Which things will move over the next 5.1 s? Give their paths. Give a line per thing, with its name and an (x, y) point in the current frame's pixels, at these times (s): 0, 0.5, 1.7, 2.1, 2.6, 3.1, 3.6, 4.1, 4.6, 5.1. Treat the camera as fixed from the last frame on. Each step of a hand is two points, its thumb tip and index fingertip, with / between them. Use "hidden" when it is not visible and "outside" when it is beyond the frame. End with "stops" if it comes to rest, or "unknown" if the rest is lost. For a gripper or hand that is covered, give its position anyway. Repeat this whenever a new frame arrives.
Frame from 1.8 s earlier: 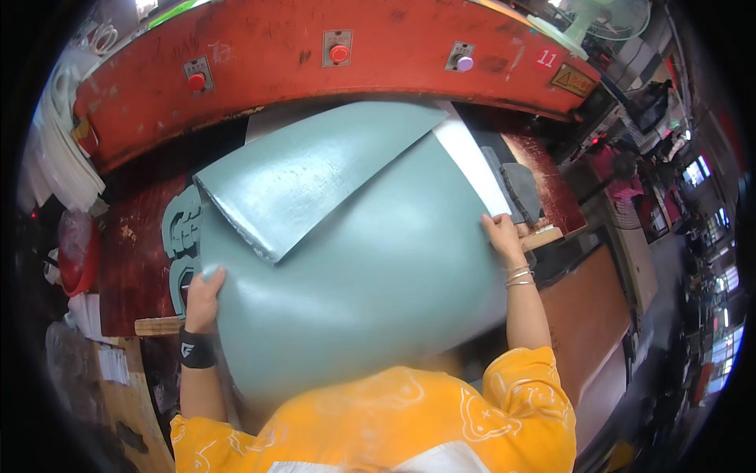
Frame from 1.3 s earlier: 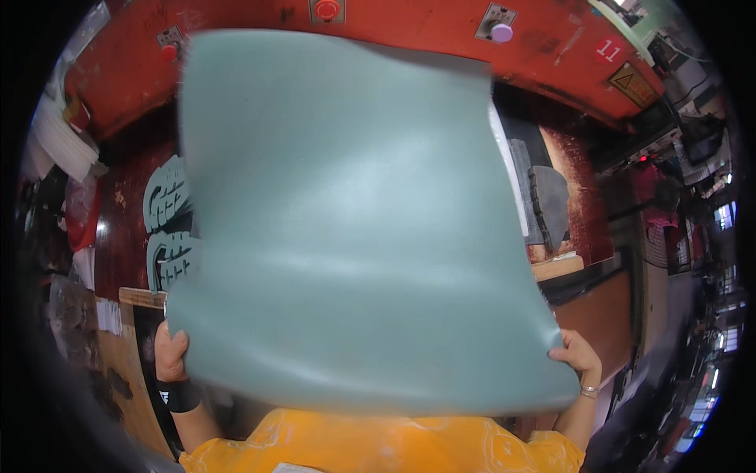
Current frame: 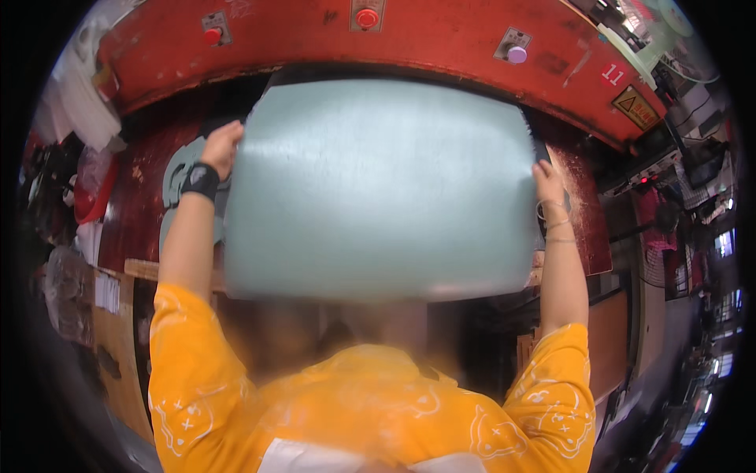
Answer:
large green sheet: (380, 189) (388, 205) (380, 170) (367, 160) (370, 168) stops
gray cutting die: (555, 210) (555, 210) (553, 208) (367, 175) (327, 161) (328, 167) (318, 192) stops
red sliding press table with wooden edge: (366, 213) (366, 213) (366, 213) (366, 213) (366, 213) (366, 213) (322, 215) (313, 234) (313, 239) (302, 275)
left hand: (247, 128)/(248, 121) (251, 143)/(247, 117) (242, 178)/(238, 168) (257, 199)/(256, 180) (261, 208)/(257, 184) (254, 211)/(250, 188) (288, 274)/(284, 268) (279, 266)/(277, 263) (281, 266)/(280, 264) (289, 310)/(287, 312)
right hand: (532, 168)/(536, 167) (533, 186)/(541, 197) (544, 210)/(550, 194) (336, 201)/(343, 157) (278, 184)/(284, 152) (283, 193)/(287, 154) (418, 159)/(444, 136) (588, 199)/(606, 201) (365, 283)/(368, 261) (341, 305)/(348, 284)

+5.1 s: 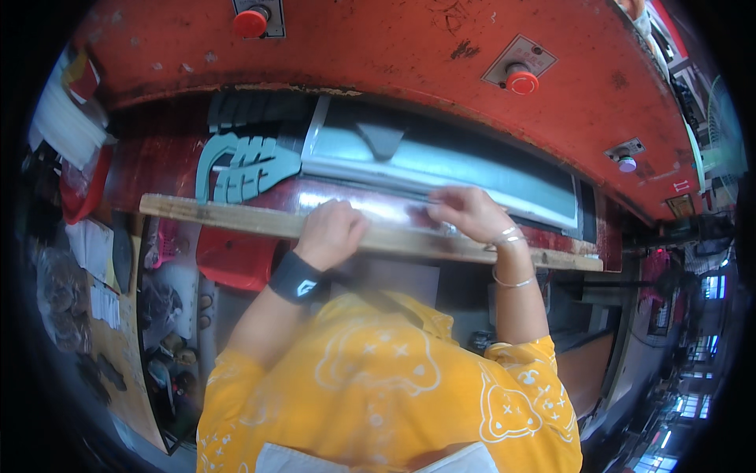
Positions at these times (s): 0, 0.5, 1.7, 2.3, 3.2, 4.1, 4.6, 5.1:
gray cutting die: (380, 138) (369, 181) (440, 243) (436, 269) (429, 306) (495, 339) (487, 359) hidden
red sliding press table with wooden edge: (384, 183) (386, 245) (413, 288) (404, 298) (401, 338) (417, 374) (424, 375) (413, 388)
left hand: (362, 222)/(354, 225) (355, 257)/(314, 197) (396, 346)/(403, 335) (391, 321)/(384, 321) (393, 361)/(386, 356) (376, 369)/(376, 347) (423, 425)/(430, 419) (413, 411)/(414, 408)
right hand: (433, 216)/(434, 200) (354, 247)/(370, 193) (614, 210)/(639, 219) (473, 324)/(480, 306) (426, 323)/(453, 278) (471, 362)/(486, 339) (602, 337)/(631, 332) (500, 398)/(518, 387)

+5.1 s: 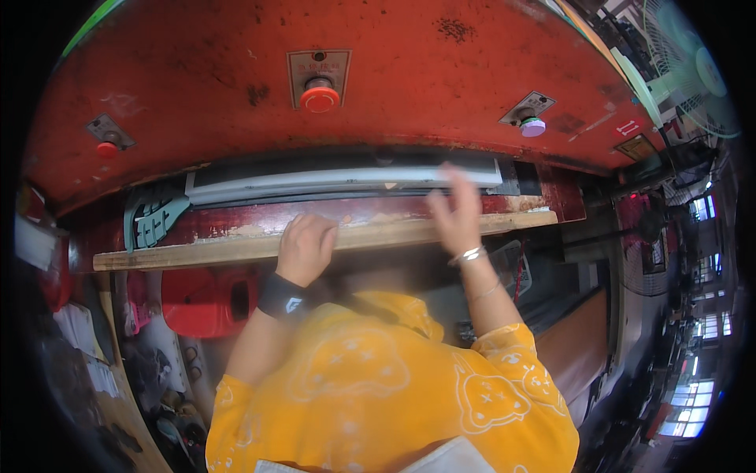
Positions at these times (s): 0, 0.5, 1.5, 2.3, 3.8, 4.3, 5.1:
gray cutting die: hidden hidden (405, 105) (457, 118) hidden hidden (426, 121)
red sliding press table with wooden edge: (331, 210) (330, 207) (338, 168) (338, 168) (346, 206) (339, 207) (346, 178)
left hand: (331, 230)/(332, 227) (326, 228)/(326, 227) (370, 175)/(355, 124) (391, 143)/(402, 115) (329, 225)/(329, 222) (323, 224)/(318, 226) (416, 141)/(397, 101)
right hand: (436, 197)/(450, 174) (389, 242)/(391, 220) (409, 136)/(417, 106) (449, 138)/(462, 115) (482, 165)/(508, 149) (409, 236)/(417, 216) (407, 153)/(427, 127)

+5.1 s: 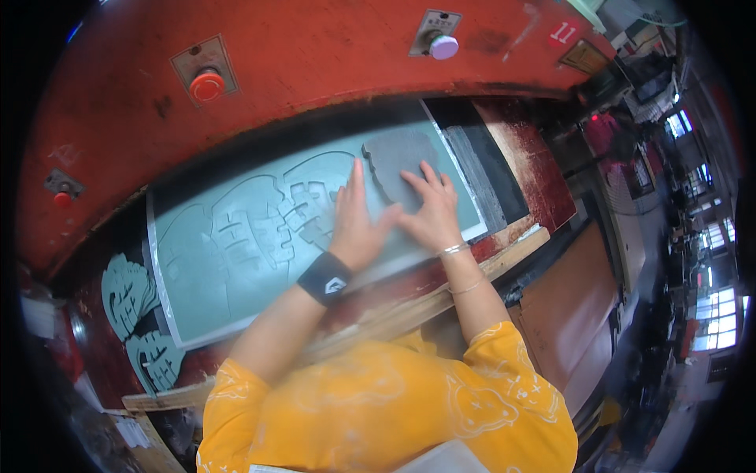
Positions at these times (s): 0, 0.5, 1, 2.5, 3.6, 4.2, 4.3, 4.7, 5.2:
large green sheet: (307, 213) (307, 213) (324, 199) (382, 202) (351, 207) (356, 219) (338, 219) (319, 225) (316, 226)
gray cutting die: (402, 166) (496, 157) (501, 171) stops
bunch of green cutout pieces: hidden hidden hidden (447, 187) (398, 248) (275, 135) (231, 116) (307, 269) (269, 229)
left hand: (399, 215)/(360, 165) (336, 252)/(311, 209) (180, 304)/(165, 299) (439, 166)/(451, 162) (399, 245)/(411, 233) (223, 85)/(244, 79) (185, 80)/(203, 65) (330, 322)/(355, 296) (244, 206)/(279, 198)
right hand: (392, 214)/(405, 173) (500, 175)/(498, 155) (474, 185)/(479, 170) (459, 192)/(470, 202) (434, 295)/(423, 287) (410, 247)/(412, 240) (418, 263)/(421, 251) (380, 321)/(367, 325) (356, 341)/(353, 352)

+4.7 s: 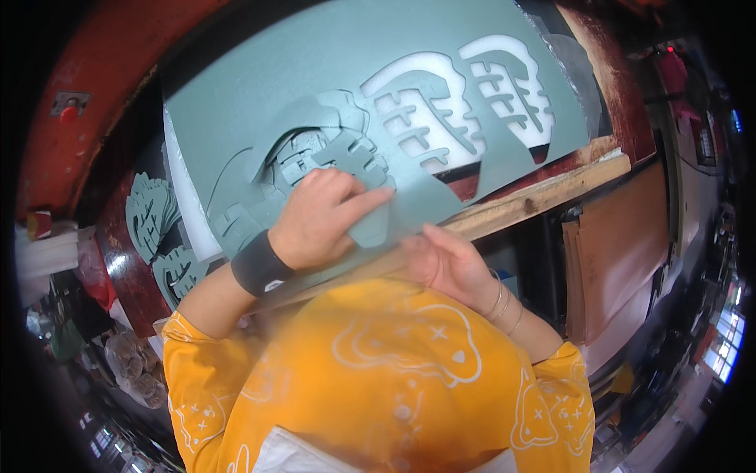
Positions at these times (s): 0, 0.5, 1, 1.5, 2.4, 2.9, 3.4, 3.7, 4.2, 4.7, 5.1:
large green sheet: (348, 106) (342, 104) (311, 110) (311, 110) (301, 121) (285, 132) (246, 151) (313, 108) (333, 100) (333, 100) (358, 104)
bunch of green cutout pieces: (331, 160) (271, 114) (310, 159) (307, 173) (235, 221) (201, 219) (204, 237) (170, 178) (94, 271) (179, 294) (180, 287)
left hand: (358, 226)/(391, 194) (242, 84)/(290, 70) (327, 140)/(361, 135) (314, 151)/(348, 133) (256, 248)/(271, 226) (194, 213)/(214, 178) (194, 205)/(222, 183) (112, 173)/(136, 139) (53, 262)/(64, 239) (208, 257)/(183, 254) (260, 263)/(235, 250)
right hand: (420, 229)/(404, 233) (387, 253)/(384, 265) (344, 164)/(374, 169) (337, 161)/(358, 162) (345, 262)/(347, 258) (345, 273)/(324, 242) (222, 209)/(213, 190) (286, 229)/(276, 232) (304, 214)/(296, 212) (378, 204)/(375, 200) (594, 118)/(601, 97)

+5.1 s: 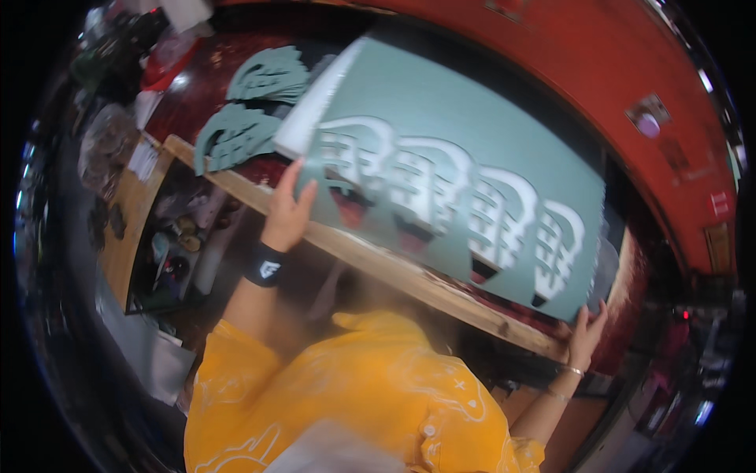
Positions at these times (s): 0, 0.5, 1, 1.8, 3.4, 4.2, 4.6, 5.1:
large green sheet: (455, 166) (473, 185) (453, 193) (502, 159) (451, 200) (457, 189) (443, 183) (446, 183)
left hand: (311, 180)/(302, 157) (263, 142)/(266, 128) (270, 130)/(270, 116) (499, 293)/(491, 282) (334, 187)/(324, 165) (319, 118)/(309, 96) (300, 122)/(297, 104) (319, 149)/(326, 127)
right hand: (585, 306)/(601, 298) (582, 313)/(587, 298) (551, 318)/(563, 304) (705, 307)/(706, 312) (664, 299)/(667, 289) (572, 305)/(584, 296) (579, 283)/(613, 270) (606, 270)/(621, 249)

